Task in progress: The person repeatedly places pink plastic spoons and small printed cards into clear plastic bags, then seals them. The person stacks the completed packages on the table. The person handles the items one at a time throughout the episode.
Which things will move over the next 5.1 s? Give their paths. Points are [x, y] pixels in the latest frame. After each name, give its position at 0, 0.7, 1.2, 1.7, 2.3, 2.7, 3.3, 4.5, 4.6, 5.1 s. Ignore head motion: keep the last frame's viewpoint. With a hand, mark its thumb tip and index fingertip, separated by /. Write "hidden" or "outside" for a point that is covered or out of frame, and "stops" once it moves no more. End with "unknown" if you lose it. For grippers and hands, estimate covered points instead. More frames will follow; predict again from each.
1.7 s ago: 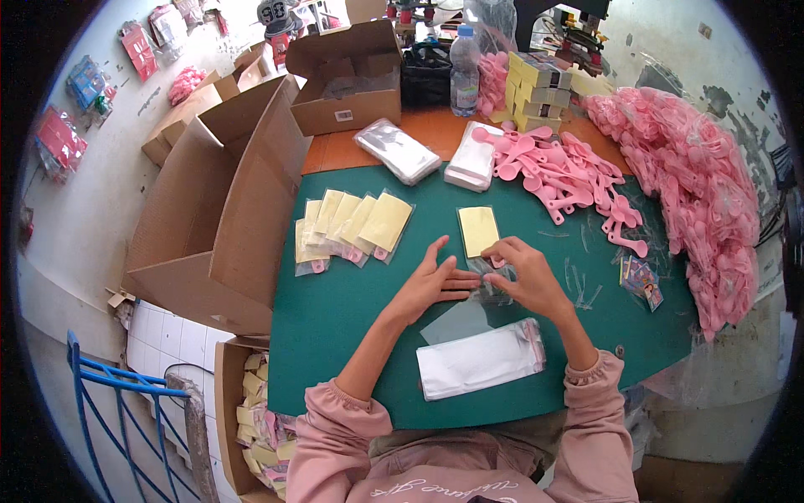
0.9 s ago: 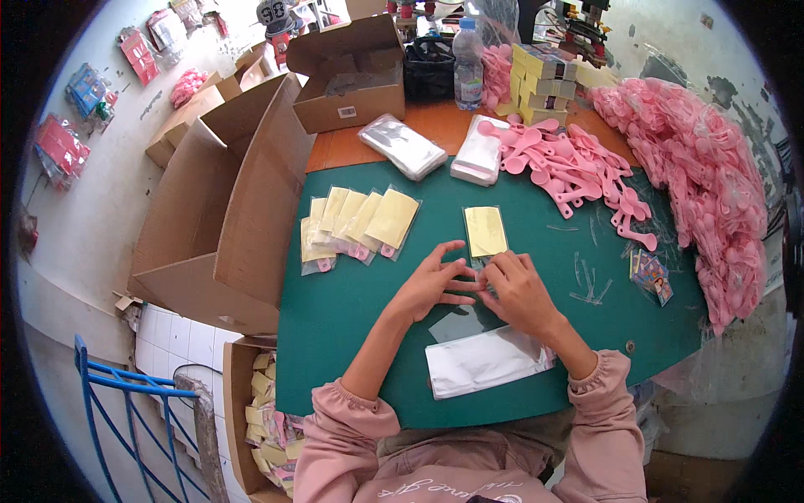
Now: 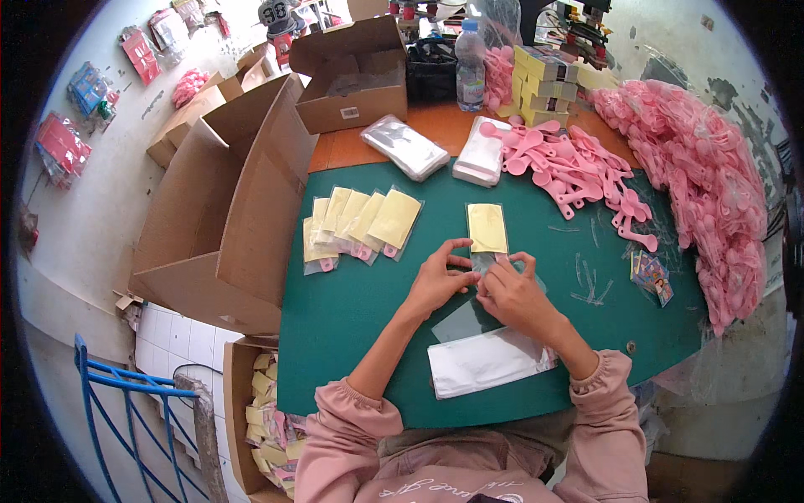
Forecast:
clear bag packed with yellow card and pink spoon: [487, 238] [477, 237] [488, 236] [489, 241] [486, 243] [485, 244] [417, 212] stops
clear plastic bag: [465, 323] [465, 323] [465, 323] [465, 323] [465, 323] [465, 323] [465, 323] [466, 284] stops
pink plastic spoon: hidden hidden hidden hidden hidden hidden [563, 202] [526, 250] [534, 248] [521, 248]
left hand: [479, 275]/[470, 244] [473, 268]/[475, 248] [467, 274]/[468, 254] [479, 281]/[467, 273] [471, 276]/[461, 268] [471, 279]/[472, 257] [413, 243]/[407, 218] [469, 262]/[460, 243] [470, 262]/[461, 242] [483, 267]/[478, 248]
right hand: [482, 295]/[486, 289] [555, 262]/[556, 225] [508, 271]/[509, 262] [506, 275]/[507, 274] [504, 267]/[512, 258] [504, 270]/[503, 252] [563, 214]/[566, 203] [563, 233]/[561, 230] [565, 234]/[563, 229] [555, 233]/[551, 230]

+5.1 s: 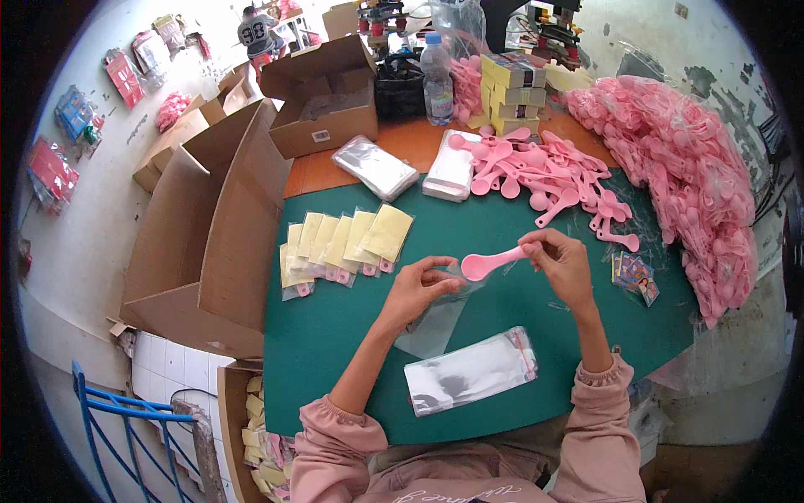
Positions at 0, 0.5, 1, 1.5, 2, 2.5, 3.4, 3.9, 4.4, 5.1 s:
clear plastic bag: [440, 306] [442, 304] [461, 301] [426, 247] [442, 272] [446, 268] [456, 314] [486, 271] [462, 246] [464, 251]
pink plastic spoon: [494, 262] [498, 254] [476, 287] [426, 270] [431, 303] [433, 301] [441, 326] [477, 280] [478, 277] [479, 272]
printed card with yellow back: hidden hidden hidden [636, 275] [584, 240] [523, 223] [479, 301] [474, 269] [464, 234] [466, 243]
left hand: [457, 282]/[453, 263] [456, 282]/[457, 265] [471, 283]/[481, 293] [422, 218]/[456, 228] [455, 256]/[469, 272] [461, 257]/[474, 272] [482, 293]/[483, 261] [445, 281]/[451, 253] [446, 283]/[443, 262] [452, 290]/[447, 260]
right hand: [528, 244]/[524, 241] [532, 241]/[528, 240] [504, 258]/[505, 249] [654, 271]/[662, 269] [598, 234]/[601, 220] [532, 217]/[532, 204] [496, 298]/[491, 285] [503, 266]/[509, 265] [475, 296]/[473, 277] [461, 311]/[465, 303]

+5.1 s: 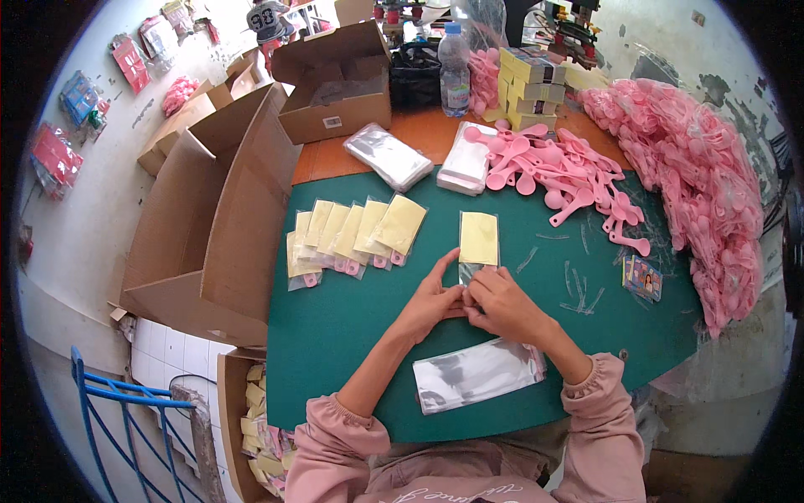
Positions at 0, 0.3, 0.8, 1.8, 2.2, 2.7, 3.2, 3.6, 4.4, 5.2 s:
clear plastic bag: [479, 248] [479, 255] [476, 249] [475, 259] [474, 259] [462, 245] [345, 210] stops
pink plastic spoon: [489, 269] [489, 267] [490, 274] [492, 287] [492, 285] [472, 274] [403, 246] [357, 228] stops
printed card with yellow back: [479, 239] [474, 237] [476, 239] [475, 253] [474, 252] [460, 238] [345, 204] stops
pile of loose pink plastic spoons: [562, 170] [562, 170] [562, 170] [562, 170] [562, 170] [562, 170] [562, 170] [562, 170] [576, 185] [579, 193]
left hand: [462, 286]/[457, 255] [464, 285]/[478, 269] [458, 280]/[480, 276] [465, 285]/[457, 282] [464, 287]/[460, 278] [440, 265]/[441, 240] [397, 253]/[390, 237] [500, 335]/[499, 310] [498, 337]/[500, 323] [494, 340]/[496, 334]
right hand: [470, 308]/[474, 300] [577, 245]/[578, 246] [498, 295]/[499, 267] [493, 281]/[502, 278] [492, 279]/[502, 278] [561, 229]/[551, 230] [585, 206]/[582, 196] [565, 204]/[561, 194] [548, 210]/[548, 192] [516, 176]/[510, 164]

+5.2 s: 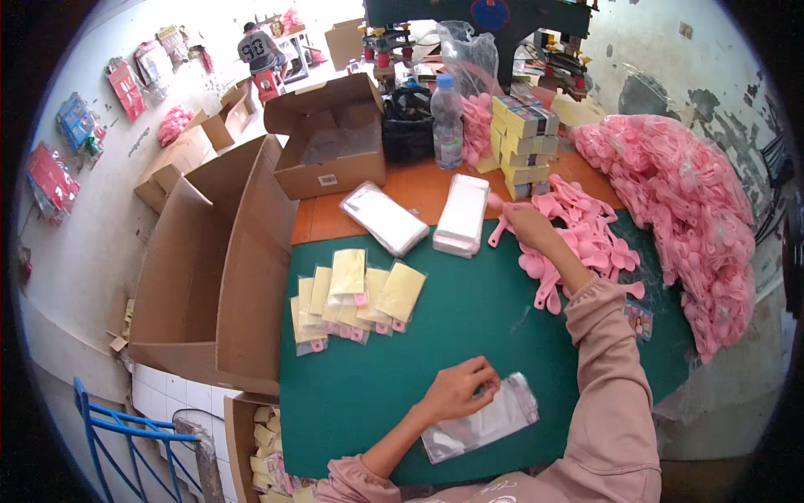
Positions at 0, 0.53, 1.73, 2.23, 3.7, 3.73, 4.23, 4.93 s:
clear plastic bag: [484, 415] [471, 373] [479, 369] [476, 343] [474, 382] [473, 382] [491, 359] [472, 347]
pink plastic spoon: hidden [560, 316] [484, 370] [453, 372] [458, 387] [459, 389] [479, 367] [485, 359]
printed card with yellow back: hidden hidden hidden [636, 314] [491, 373] [489, 372] [487, 354] [467, 332]
pile of loose pink plastic spoons: [572, 239] [571, 260] stops
left hand: [490, 390]/[492, 385] [476, 358]/[477, 354] [486, 349]/[498, 357] [471, 323]/[490, 334] [494, 359]/[501, 346] [497, 362]/[505, 341] [458, 372]/[474, 329] [461, 355]/[457, 333]
right hand: [510, 224]/[504, 212] [558, 308]/[557, 291] [527, 340]/[524, 337] [646, 312]/[654, 308] [521, 358]/[522, 346] [515, 362]/[515, 350] [513, 347]/[516, 344] [494, 374]/[482, 345]

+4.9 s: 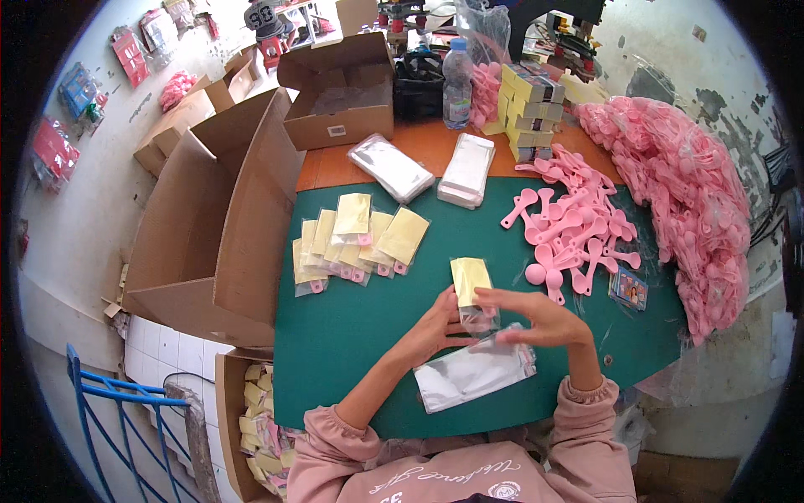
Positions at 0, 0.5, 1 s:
clear plastic bag: [475, 296] [469, 284] [466, 274]
printed card with yellow back: [471, 280] [470, 266] [470, 264]
left hand: [464, 304]/[459, 286] [460, 319]/[444, 285] [431, 289]/[433, 279]
right hand: [497, 322]/[486, 293] [484, 290]/[482, 270] [450, 320]/[451, 309]

